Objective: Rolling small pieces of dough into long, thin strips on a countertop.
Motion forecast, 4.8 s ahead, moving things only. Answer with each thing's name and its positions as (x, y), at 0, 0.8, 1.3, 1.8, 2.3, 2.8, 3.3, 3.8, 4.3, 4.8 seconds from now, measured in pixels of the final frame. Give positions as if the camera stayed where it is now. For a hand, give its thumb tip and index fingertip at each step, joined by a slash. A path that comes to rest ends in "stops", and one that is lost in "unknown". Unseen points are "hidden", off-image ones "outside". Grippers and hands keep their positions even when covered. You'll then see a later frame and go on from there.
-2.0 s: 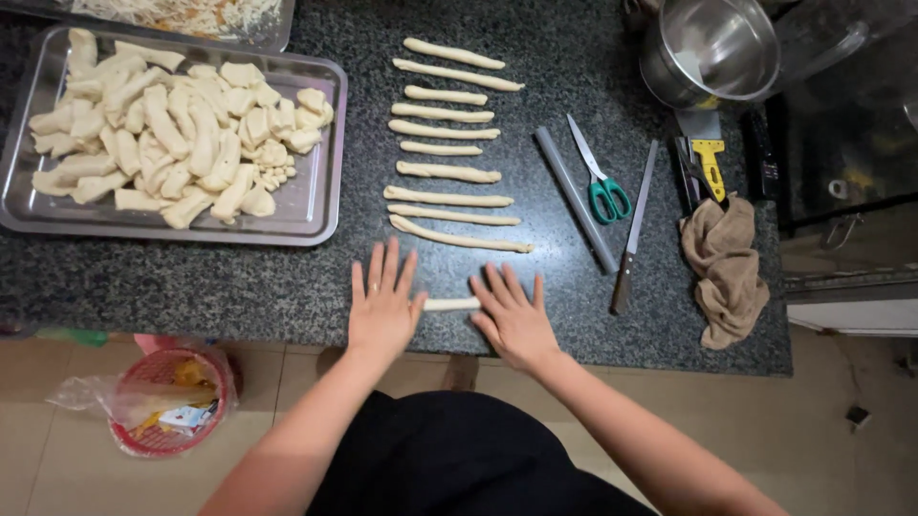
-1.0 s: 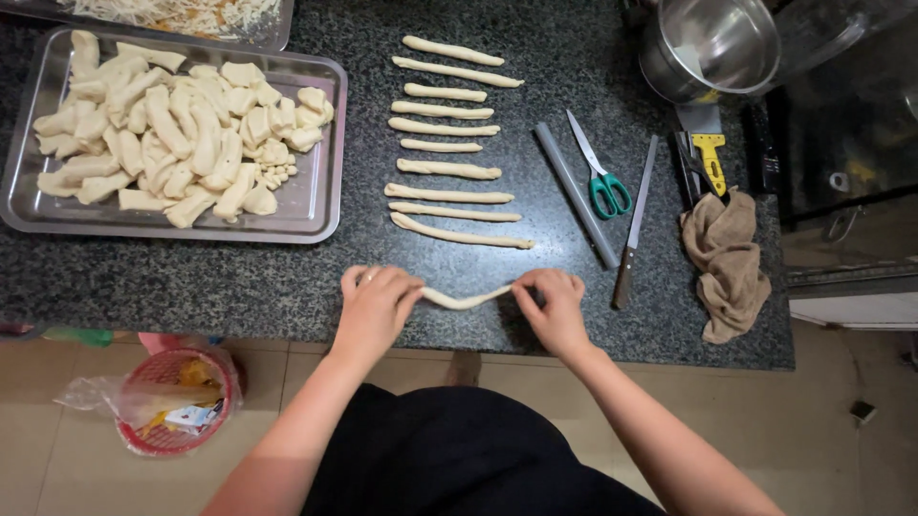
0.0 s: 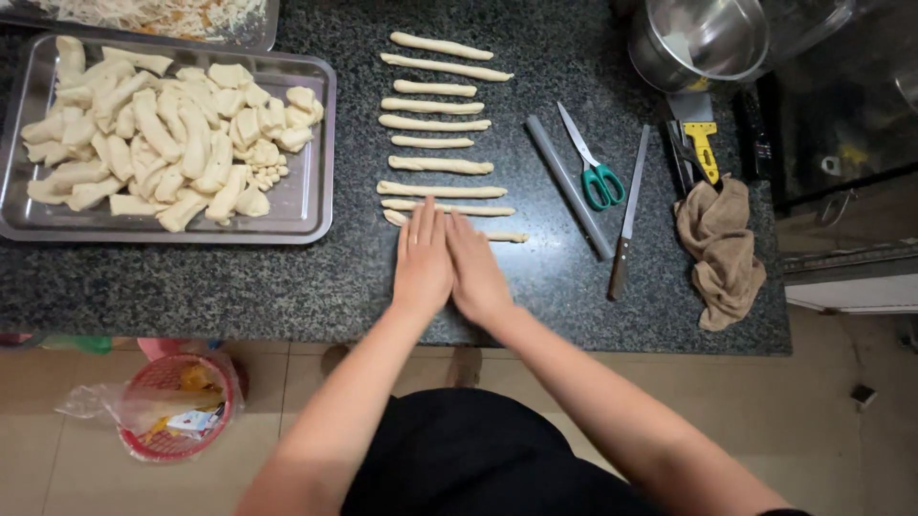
long thin dough strip: hidden (450, 288) (453, 280) (448, 276) (452, 276) (465, 278) (463, 276) (463, 273) (463, 289) (468, 290)
left hand: (444, 245)/(442, 211) (444, 297)/(434, 255) (435, 276)/(419, 235) (427, 266)/(412, 226) (422, 267)/(410, 230) (458, 317)/(458, 272) (463, 306)/(455, 263) (465, 303)/(453, 260) (429, 323)/(442, 291) (424, 304)/(431, 295)
right hand: (449, 259)/(444, 216) (461, 303)/(460, 264) (465, 291)/(470, 252) (470, 278)/(483, 240) (488, 269)/(502, 233) (466, 296)/(459, 256) (463, 286)/(469, 248) (477, 295)/(475, 255) (494, 319)/(488, 289) (510, 290)/(518, 290)

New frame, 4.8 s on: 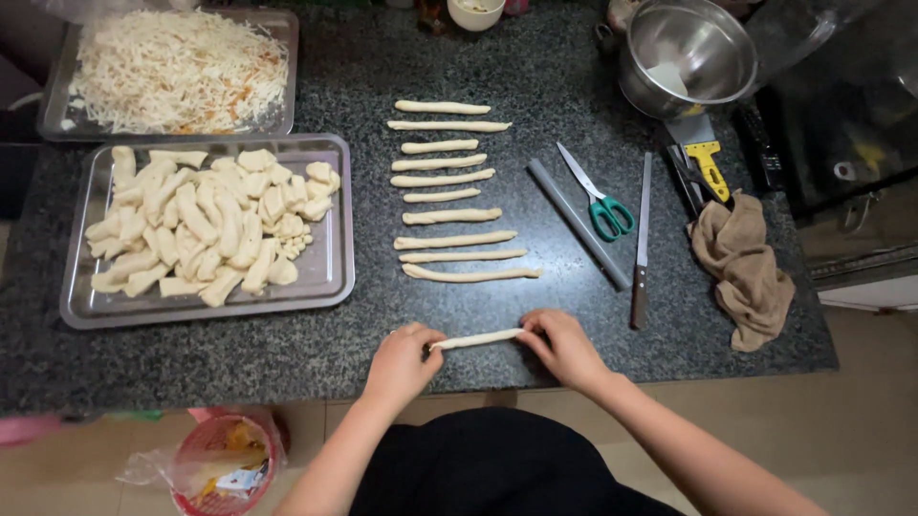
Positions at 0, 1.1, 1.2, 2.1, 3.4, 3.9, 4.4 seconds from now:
long thin dough strip: (478, 338) (431, 85) (435, 87) (426, 96) stops
small flat dough piece: (283, 271) hidden hidden (266, 264) (426, 321) (433, 330) (429, 318)
gray rolling pin: (578, 224) (578, 224) (578, 224) (578, 224) (578, 224) (559, 229) (493, 261)
left hand: (436, 356)/(442, 346) (386, 85)/(395, 85) (390, 91)/(398, 88) (257, 277)/(239, 251) (425, 331)/(426, 303) (440, 354)/(435, 319) (427, 327)/(410, 313)
right hand: (519, 335)/(528, 335) (471, 86)/(470, 83) (475, 87)/(469, 82) (507, 248)/(499, 232) (565, 289)/(562, 273) (573, 268)/(581, 246) (530, 309)/(531, 284)

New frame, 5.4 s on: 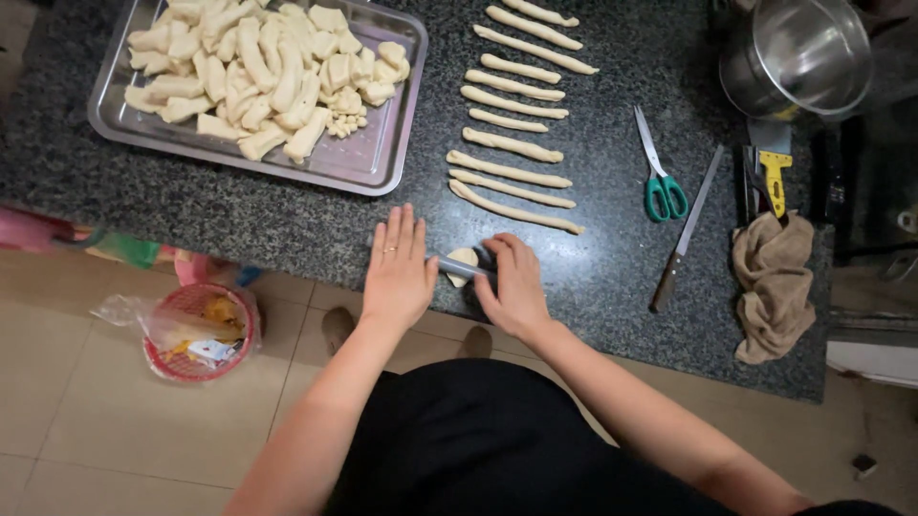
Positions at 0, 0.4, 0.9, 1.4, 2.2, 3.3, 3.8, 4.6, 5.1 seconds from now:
small flat dough piece: (462, 265) (462, 265) (462, 265) (462, 265) (462, 265) (468, 267) (508, 295) (476, 253) (476, 253)
gray rolling pin: (459, 268) (455, 248) (450, 257) (453, 256) (456, 229) (589, 211) (616, 215) (480, 260) (468, 256)
left hand: (436, 260)/(420, 221) (440, 229)/(425, 183) (432, 254)/(427, 213) (438, 247)/(420, 208) (444, 207)/(423, 164) (478, 250)/(470, 242) (509, 287)/(506, 277) (440, 266)/(437, 245) (443, 254)/(426, 217)
right hand: (477, 280)/(484, 244) (480, 216)/(506, 185) (480, 241)/(495, 211) (488, 225)/(500, 188) (484, 226)/(500, 184) (591, 278)/(588, 266) (603, 290)/(604, 273) (520, 286)/(515, 261) (510, 236)/(529, 203)

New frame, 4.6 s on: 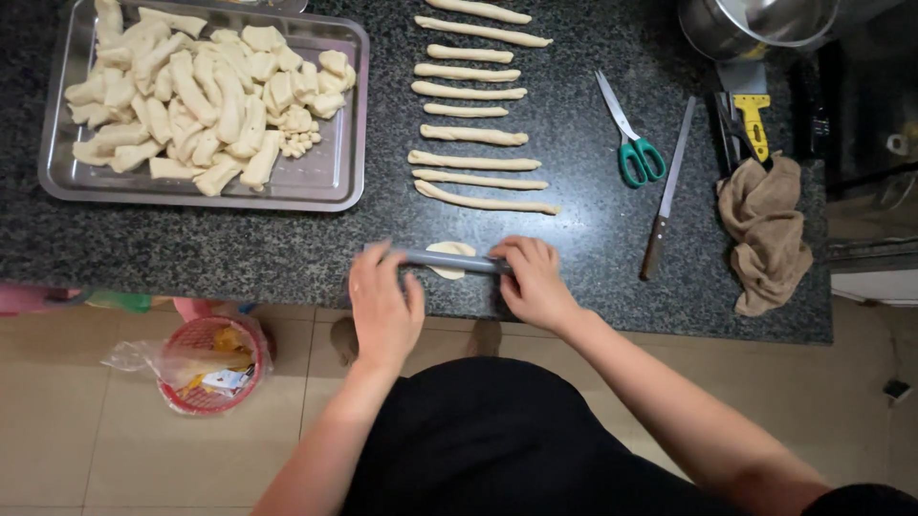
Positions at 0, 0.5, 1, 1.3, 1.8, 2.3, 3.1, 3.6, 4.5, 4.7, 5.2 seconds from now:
gray rolling pin: (453, 261) (445, 257) (448, 234) (446, 248) (447, 250) (444, 229) (441, 273) (441, 272) (445, 264) (443, 260) (444, 231)
left hand: (410, 273)/(404, 253) (419, 259)/(396, 224) (418, 215)/(390, 179) (420, 244)/(388, 206) (424, 250)/(382, 215) (417, 208)/(390, 170) (428, 308)/(391, 265) (434, 312)/(392, 263) (433, 280)/(395, 238) (432, 272)/(394, 231) (421, 216)/(394, 167)
right hand: (500, 279)/(492, 256) (484, 230)/(498, 194) (480, 186)/(501, 153) (476, 216)/(499, 180) (471, 219)/(492, 182) (467, 181)/(492, 146) (469, 266)/(480, 227) (469, 264)/(478, 227) (469, 248)/(482, 208) (468, 238)/(481, 198) (457, 189)/(474, 142)

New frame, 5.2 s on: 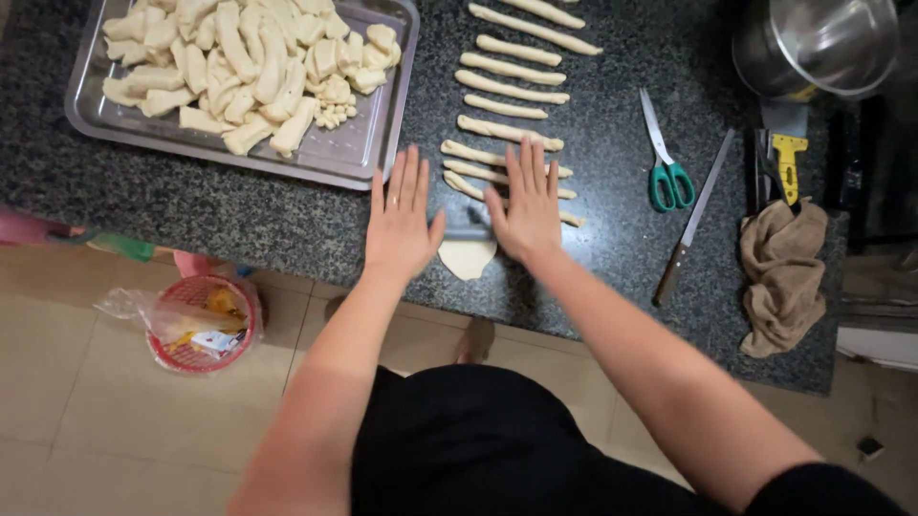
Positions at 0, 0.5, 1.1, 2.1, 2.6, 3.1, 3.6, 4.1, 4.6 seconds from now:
gray rolling pin: (465, 232) (454, 261) (452, 262) (451, 267) (456, 227) (455, 256) (455, 242) (455, 230) (450, 273)
left hand: (443, 214)/(424, 160) (435, 277)/(424, 229) (436, 278)/(415, 234) (436, 292)/(422, 244) (438, 198)/(413, 158) (435, 254)/(418, 210) (430, 227)/(415, 183) (427, 198)/(408, 155) (422, 286)/(413, 243)
right hand: (484, 191)/(509, 146) (477, 252)/(509, 207) (474, 254)/(508, 211) (478, 265)/(495, 224) (472, 187)/(500, 150) (477, 241)/(499, 199) (477, 219)/(506, 176) (477, 199)/(506, 155) (473, 286)/(490, 241)

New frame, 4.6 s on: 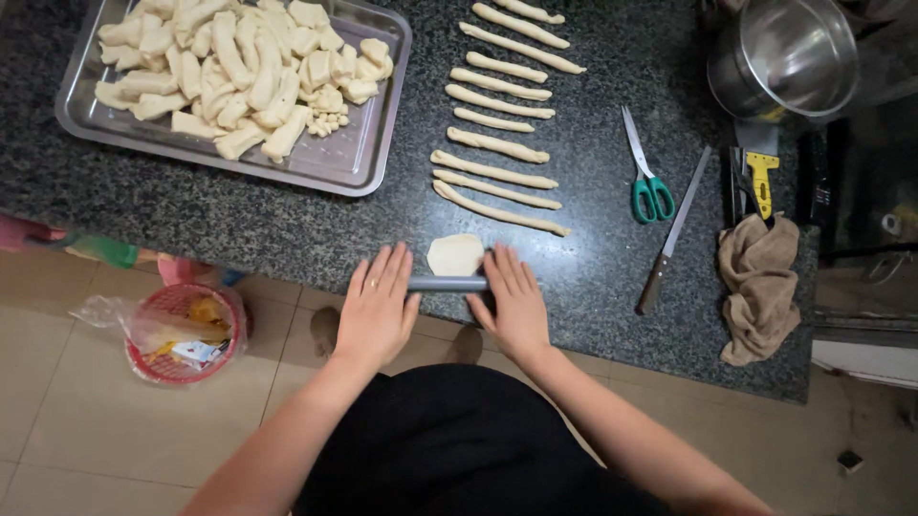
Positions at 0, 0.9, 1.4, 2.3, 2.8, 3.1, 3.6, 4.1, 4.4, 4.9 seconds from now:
small flat dough piece: (456, 255) (466, 264) (473, 263) (476, 261) (462, 263) (456, 265) (446, 272) (455, 276) (451, 280) (460, 267)
gray rolling pin: (446, 284) (646, 229) (642, 225) (644, 227) (604, 219) (463, 252) (469, 263) (469, 249) (474, 263) (475, 236)
left hand: (418, 296)/(410, 253) (449, 256)/(439, 238) (462, 260)/(449, 258) (468, 254)/(457, 252) (449, 262)/(434, 258) (450, 261)/(436, 258) (448, 260)/(439, 258) (451, 268)/(441, 264) stops
right hand: (468, 296)/(485, 253) (623, 277)/(614, 281) (620, 273)/(611, 277) (623, 273)/(612, 278) (592, 272)/(599, 268) (489, 290)/(498, 270) (449, 231)/(477, 200) (461, 220)/(484, 182) (454, 239)/(472, 198) (465, 205)/(491, 164)

